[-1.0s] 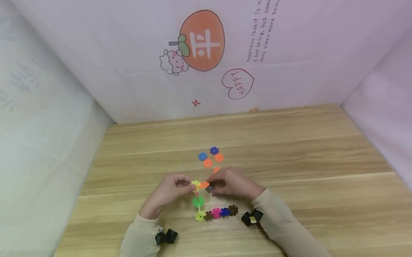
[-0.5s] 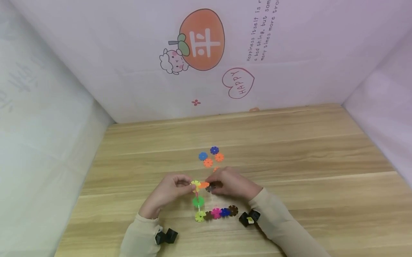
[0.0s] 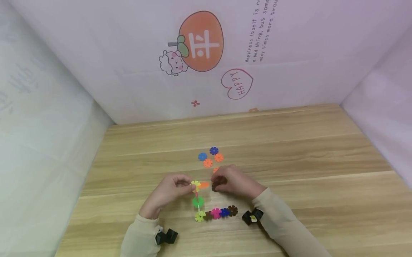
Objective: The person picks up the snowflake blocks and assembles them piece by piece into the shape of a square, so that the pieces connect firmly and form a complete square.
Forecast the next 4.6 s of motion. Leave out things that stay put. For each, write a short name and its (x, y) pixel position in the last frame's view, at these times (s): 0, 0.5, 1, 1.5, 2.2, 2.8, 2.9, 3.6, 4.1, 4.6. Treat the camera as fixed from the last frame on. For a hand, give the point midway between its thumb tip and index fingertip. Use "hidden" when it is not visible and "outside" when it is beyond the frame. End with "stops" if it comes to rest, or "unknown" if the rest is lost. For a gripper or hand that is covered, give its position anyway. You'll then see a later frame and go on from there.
brown snowflake block: (215, 186) (217, 180) (215, 182) (213, 184) (213, 185) (212, 185) (211, 183) (208, 186) (205, 185) (203, 184)
left hand: (199, 187) (200, 187) (200, 187) (200, 187) (202, 188) (202, 188) (201, 187) (211, 184) (208, 184) (206, 184)
right hand: (217, 187) (220, 182) (218, 182) (216, 186) (216, 188) (216, 187) (217, 185) (214, 186) (218, 172) (215, 162)

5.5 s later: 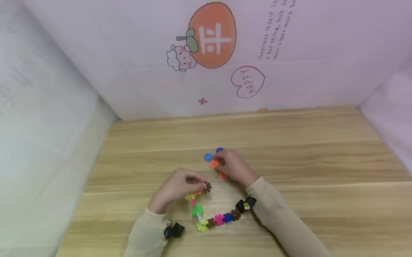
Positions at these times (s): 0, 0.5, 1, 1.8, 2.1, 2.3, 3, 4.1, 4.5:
orange snowflake block: (214, 163) (220, 167) (224, 174) (221, 185) (221, 186) (220, 188) (216, 189) (216, 184) (216, 185)
right hand: (218, 164) (222, 168) (230, 176) (227, 187) (225, 188) (225, 189) (224, 190) (226, 173) (226, 174)

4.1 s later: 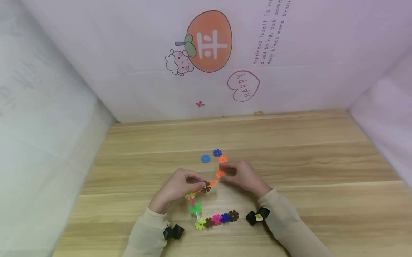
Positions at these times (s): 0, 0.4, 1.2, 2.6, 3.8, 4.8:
right hand: (223, 173) (223, 175) (224, 176) (227, 181) (224, 183) (220, 182)

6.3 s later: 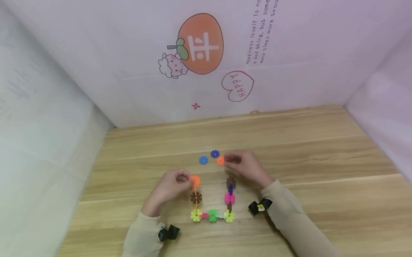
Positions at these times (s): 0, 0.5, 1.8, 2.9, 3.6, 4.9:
orange snowflake block: (220, 161) (221, 160) (222, 163) (212, 177) (208, 182) (201, 184)
right hand: (228, 162) (225, 159) (224, 164) (217, 180) (213, 186) (209, 187)

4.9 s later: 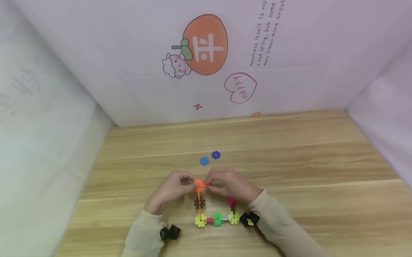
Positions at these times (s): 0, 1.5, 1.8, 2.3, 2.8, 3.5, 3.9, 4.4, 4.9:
orange snowflake block: (200, 186) (194, 186) (194, 186) (191, 186) (193, 187) stops
dark blue snowflake block: (216, 155) (215, 154) (216, 154) (216, 156) (222, 161) (221, 171) (217, 177) (210, 182) (210, 182)
right hand: (211, 188) (220, 156) (217, 155) (218, 157) (224, 162) (226, 171) (221, 177) (215, 182) (215, 182)

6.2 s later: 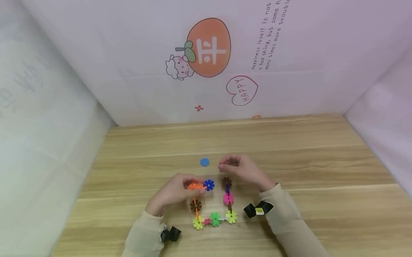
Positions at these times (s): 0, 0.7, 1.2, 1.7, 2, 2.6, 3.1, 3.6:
light blue snowflake block: (205, 162) (205, 162) (205, 162) (205, 162) (209, 164) (218, 169) (215, 178) (214, 184)
right hand: (223, 168) (217, 163) (209, 162) (207, 163) (211, 165) (220, 171) (219, 182) (216, 187)

